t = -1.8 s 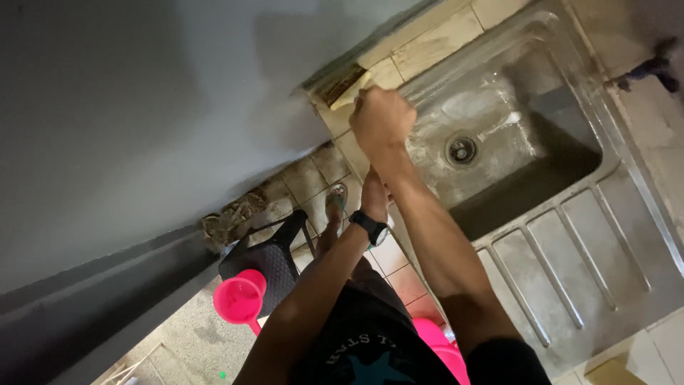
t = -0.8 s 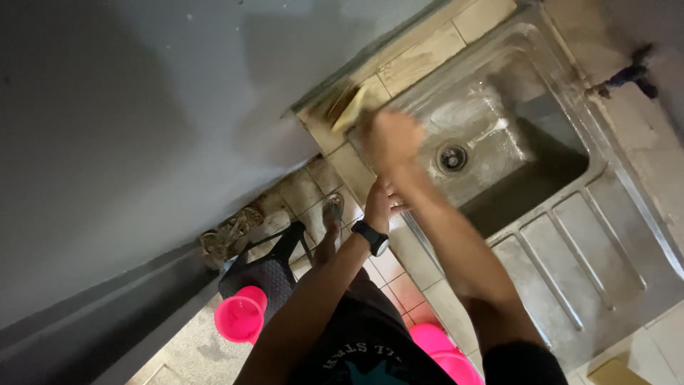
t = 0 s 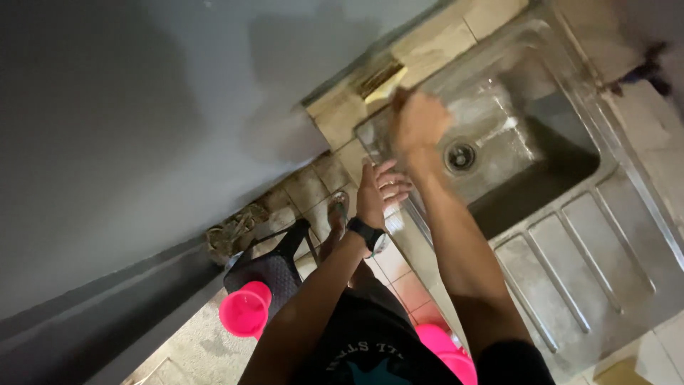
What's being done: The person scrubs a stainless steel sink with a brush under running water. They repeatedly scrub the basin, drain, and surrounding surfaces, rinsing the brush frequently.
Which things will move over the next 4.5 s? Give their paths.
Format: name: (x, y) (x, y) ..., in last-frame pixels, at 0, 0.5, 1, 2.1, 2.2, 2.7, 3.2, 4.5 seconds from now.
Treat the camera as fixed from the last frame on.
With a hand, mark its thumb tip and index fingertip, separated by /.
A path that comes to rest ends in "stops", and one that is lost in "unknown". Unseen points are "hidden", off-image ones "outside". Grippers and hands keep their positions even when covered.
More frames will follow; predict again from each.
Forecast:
yellow-handled flat brush: (384, 83) (359, 93) (406, 85) (437, 65) (462, 54) (520, 29) outside outside
left hand: (367, 161)/(393, 162) (371, 154)/(392, 158) (377, 149)/(399, 155) (418, 127)/(427, 134) (425, 132)/(434, 142) (498, 132)/(477, 126) (529, 115)/(521, 119) (553, 94)/(554, 89)
right hand: (398, 114)/(399, 121) (383, 115)/(384, 119) (426, 116)/(426, 122) (430, 105)/(445, 96) (456, 89)/(466, 84) (495, 65)/(498, 73) (550, 44)/(544, 47) (585, 3)/(572, 14)

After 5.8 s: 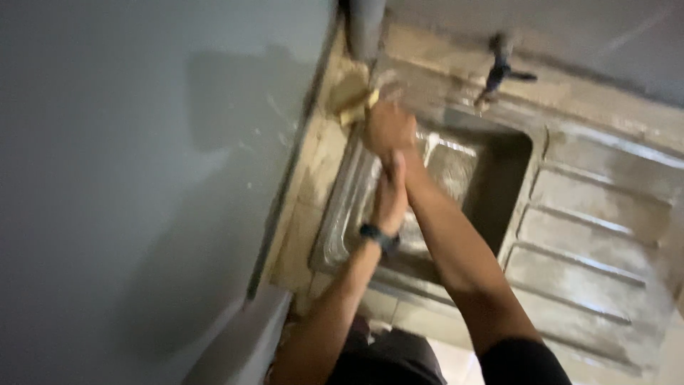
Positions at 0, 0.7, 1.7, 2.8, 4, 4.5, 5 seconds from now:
yellow-handled flat brush: (356, 105) (371, 102) (383, 77) (362, 111) (365, 119) (370, 105) (361, 144)
left hand: (402, 154)/(397, 154) (406, 149)/(412, 162) (417, 142)/(406, 151) (400, 160)/(394, 166) (414, 150)/(411, 163) (404, 151)/(407, 160) (410, 183)/(406, 185)
right hand: (369, 123)/(378, 128) (388, 113)/(393, 119) (393, 107)/(397, 112) (376, 128)/(377, 138) (388, 131)/(390, 134) (383, 126)/(387, 129) (382, 156)/(386, 161)

